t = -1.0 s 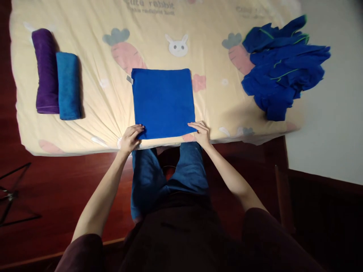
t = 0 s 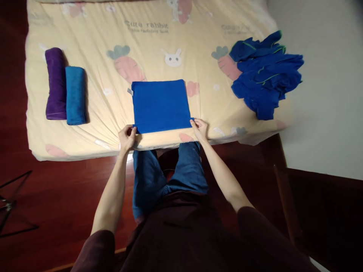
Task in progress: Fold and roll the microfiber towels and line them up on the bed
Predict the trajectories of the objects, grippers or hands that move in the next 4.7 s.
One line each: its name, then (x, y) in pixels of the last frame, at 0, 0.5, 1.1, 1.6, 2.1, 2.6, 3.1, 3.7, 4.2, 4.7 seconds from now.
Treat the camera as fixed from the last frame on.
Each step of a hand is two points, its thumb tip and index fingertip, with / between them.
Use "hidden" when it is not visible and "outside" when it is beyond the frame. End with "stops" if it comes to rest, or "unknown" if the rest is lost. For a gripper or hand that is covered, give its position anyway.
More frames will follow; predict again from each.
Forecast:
left hand: (136, 127)/(136, 128) (135, 126)/(135, 127) (135, 126)/(135, 129) (136, 125)/(136, 128) (136, 128)/(135, 127) (146, 136)/(146, 126) (140, 131)/(141, 122) (137, 127)/(138, 122) (132, 127)/(134, 128) (132, 126)/(134, 128)
right hand: (191, 120)/(191, 121) (190, 119)/(190, 121) (190, 119)/(190, 121) (190, 119)/(190, 121) (194, 119)/(194, 121) (187, 130)/(185, 120) (191, 126)/(187, 117) (193, 126)/(189, 116) (194, 121)/(191, 122) (193, 120)/(190, 122)

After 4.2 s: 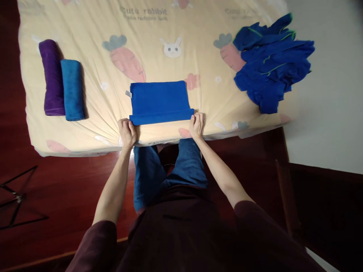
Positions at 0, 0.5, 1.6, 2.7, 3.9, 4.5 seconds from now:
blue microfiber towel: (161, 103) (160, 103) (160, 103) (160, 102) (158, 113) (158, 113)
left hand: (131, 122)/(132, 123) (131, 121)/(132, 123) (139, 127)/(136, 120) (138, 123)/(138, 113) (127, 121)/(126, 116) (132, 124)/(130, 117)
right hand: (193, 116)/(190, 116) (192, 115)/(190, 117) (191, 118)/(190, 113) (190, 120)/(187, 109) (193, 116)/(191, 115) (190, 118)/(190, 116)

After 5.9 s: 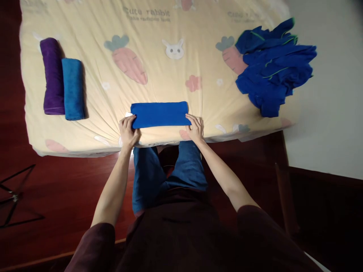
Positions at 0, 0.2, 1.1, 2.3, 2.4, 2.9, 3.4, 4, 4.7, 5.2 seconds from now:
left hand: (137, 128)/(137, 117) (135, 129)/(136, 116) (132, 123)/(127, 115) (133, 125)/(132, 116) (133, 125)/(133, 116) (131, 120)/(131, 113) (155, 129)/(150, 113) (132, 150)/(124, 137) (138, 122)/(142, 131) (136, 124)/(130, 124)
right hand: (190, 125)/(185, 116) (190, 124)/(185, 114) (191, 118)/(192, 113) (190, 118)/(191, 116) (190, 118)/(191, 116) (190, 114)/(192, 112) (165, 125)/(162, 113) (193, 133)/(198, 122) (181, 120)/(176, 123) (181, 115)/(178, 120)

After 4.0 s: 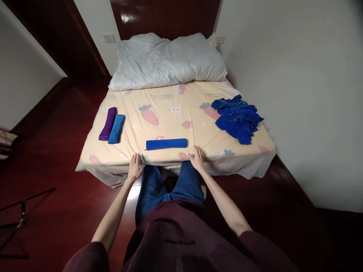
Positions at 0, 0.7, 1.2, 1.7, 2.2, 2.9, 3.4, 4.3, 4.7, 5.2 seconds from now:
blue microfiber towel: (167, 144) (167, 143) (166, 143) (167, 156) (157, 151) (106, 129) (106, 125) (110, 126) (110, 126) (104, 122)
left hand: (144, 163)/(141, 154) (152, 143)/(154, 148) (151, 144)/(146, 145) (154, 165)/(155, 163) unknown
right hand: (189, 152)/(192, 145) (180, 143)/(177, 146) (180, 140)/(178, 144) (175, 142)/(177, 143) (153, 137)/(157, 136) (87, 126)/(95, 121) (93, 121)/(99, 118) (102, 125)/(110, 123) (103, 126)/(111, 122) (114, 131)/(123, 115)

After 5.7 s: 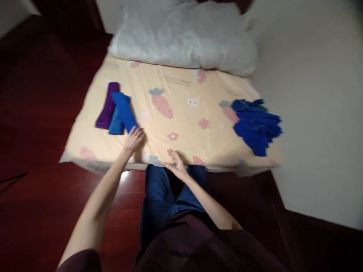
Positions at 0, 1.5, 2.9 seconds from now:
blue microfiber towel: hidden (260, 125) (243, 157)
left hand: (143, 140)/(147, 137) (193, 145)/(191, 145) (188, 195)/(186, 191)
right hand: (166, 163)/(170, 149) (270, 111)/(275, 109) (224, 191)/(217, 187)

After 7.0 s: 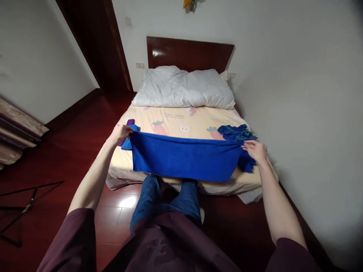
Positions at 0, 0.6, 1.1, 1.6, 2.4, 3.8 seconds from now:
blue microfiber towel: (184, 157) (184, 143) (181, 151) stops
left hand: (132, 131)/(133, 132) (137, 144)/(140, 144) (139, 159)/(141, 160) (137, 165)/(140, 164) (175, 158)/(175, 151) (165, 147)/(163, 140)
right hand: (243, 142)/(244, 144) (232, 154)/(230, 153) (224, 171)/(222, 170) (223, 176)/(220, 174) (175, 157)/(176, 151) (200, 149)/(203, 144)

